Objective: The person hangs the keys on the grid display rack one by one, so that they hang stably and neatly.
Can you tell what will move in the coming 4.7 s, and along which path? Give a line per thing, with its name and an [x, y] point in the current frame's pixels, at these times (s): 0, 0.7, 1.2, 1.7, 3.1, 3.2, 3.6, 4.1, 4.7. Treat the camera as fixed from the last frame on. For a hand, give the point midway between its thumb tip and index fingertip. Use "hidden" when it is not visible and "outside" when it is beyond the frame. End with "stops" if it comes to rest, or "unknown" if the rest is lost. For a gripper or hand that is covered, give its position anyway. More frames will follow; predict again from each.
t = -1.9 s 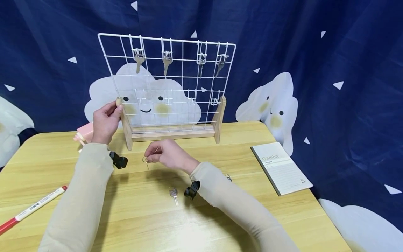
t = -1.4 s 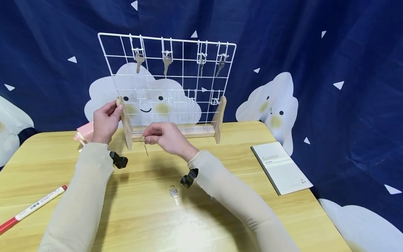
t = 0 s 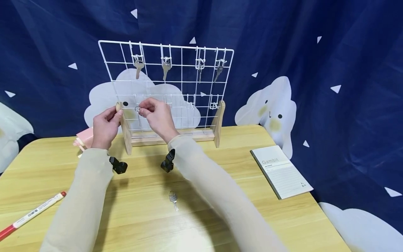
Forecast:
silver key with ring: [174, 200] [174, 200] [174, 200] [174, 200] [176, 199] [176, 199] [176, 198] [177, 189] [174, 173]
right hand: [137, 109] [143, 118] [150, 133] [159, 167] [171, 195] [172, 194] [173, 192] [175, 184] [173, 169]

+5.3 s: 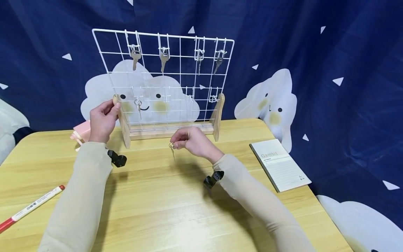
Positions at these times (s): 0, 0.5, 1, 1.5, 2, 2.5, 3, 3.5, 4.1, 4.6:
silver key with ring: [172, 149] [169, 131] [167, 117] [167, 108] stops
right hand: [171, 145] [168, 126] [166, 109] [166, 101] [169, 105] [176, 128] [196, 161] [205, 179] stops

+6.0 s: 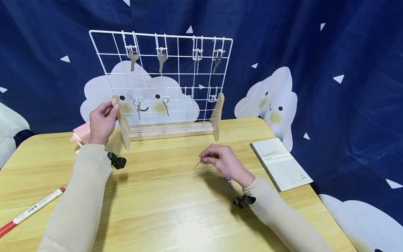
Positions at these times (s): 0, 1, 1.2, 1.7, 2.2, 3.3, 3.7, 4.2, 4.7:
silver key with ring: [200, 162] [196, 137] [195, 130] [190, 113] [191, 108] stops
right hand: [199, 160] [196, 131] [195, 123] [190, 106] [191, 101] [198, 126] [207, 149] [221, 170] [223, 175]

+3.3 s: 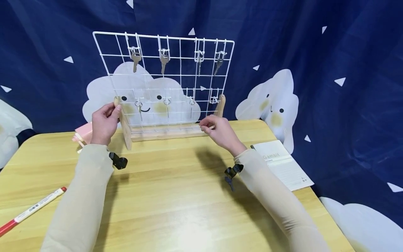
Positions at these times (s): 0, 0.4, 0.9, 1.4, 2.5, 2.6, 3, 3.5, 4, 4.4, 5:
silver key with ring: [229, 181] [229, 181] [229, 181] [229, 181] [229, 181] [228, 182] [226, 176] [223, 167] [219, 152] [218, 132] [221, 111]
right hand: [199, 127] [208, 150] [221, 171] [224, 177] [225, 175] [225, 175] [224, 172] [222, 164] [219, 147] [218, 127] [220, 106]

